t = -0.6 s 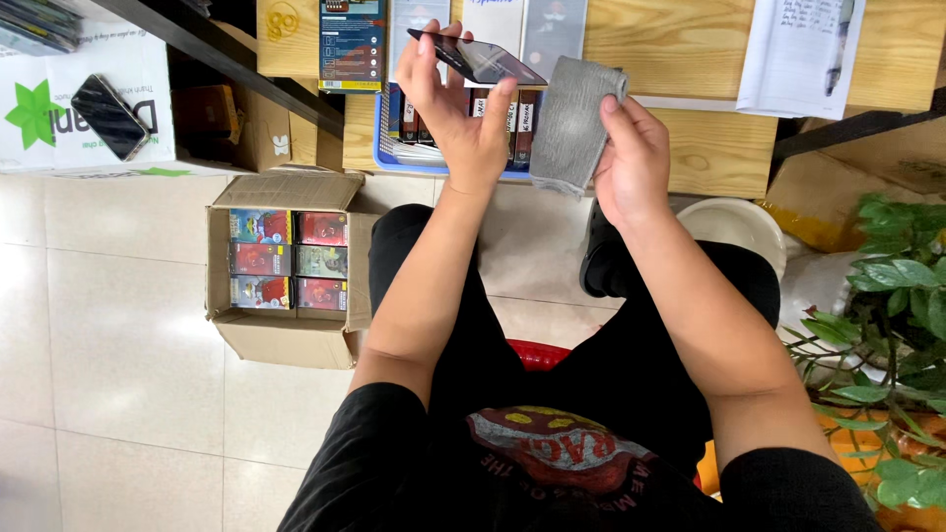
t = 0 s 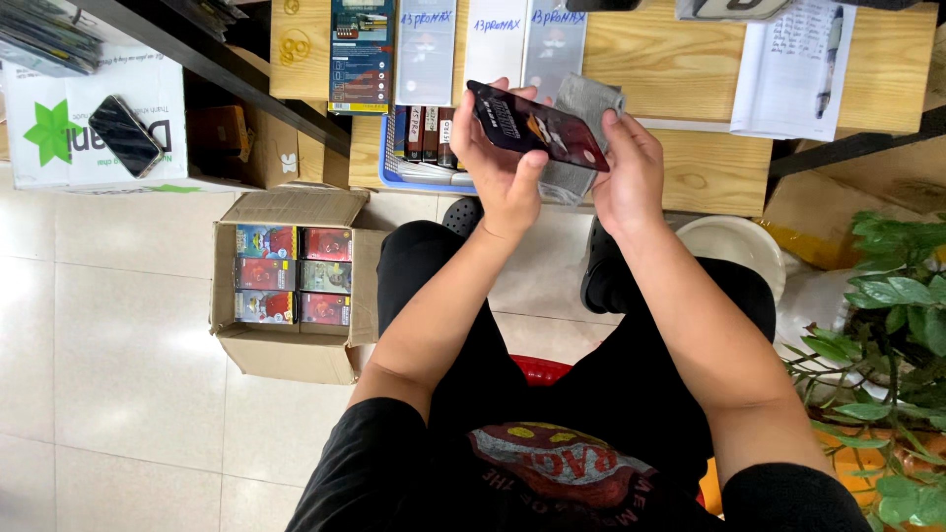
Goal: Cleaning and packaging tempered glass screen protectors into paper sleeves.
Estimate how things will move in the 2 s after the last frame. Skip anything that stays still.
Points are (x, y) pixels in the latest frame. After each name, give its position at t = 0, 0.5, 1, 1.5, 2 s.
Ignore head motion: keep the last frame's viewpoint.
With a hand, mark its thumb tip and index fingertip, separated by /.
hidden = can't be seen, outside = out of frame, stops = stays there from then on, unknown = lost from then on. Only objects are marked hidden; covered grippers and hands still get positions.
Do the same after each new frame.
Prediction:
tempered glass screen protector: (538, 127) (505, 102) (479, 85) (492, 95) (563, 111)
gray cleaning cloth: (581, 136) (576, 148) (587, 145) (548, 135) (590, 124)
left hand: (536, 159)/(467, 102) (536, 129)/(465, 95) (492, 89)/(412, 57) (502, 82)/(437, 54) (569, 145)/(554, 71)
right hand: (606, 118)/(594, 118) (605, 126)/(592, 131) (611, 124)/(608, 144) (561, 152)/(553, 132) (595, 130)/(604, 98)

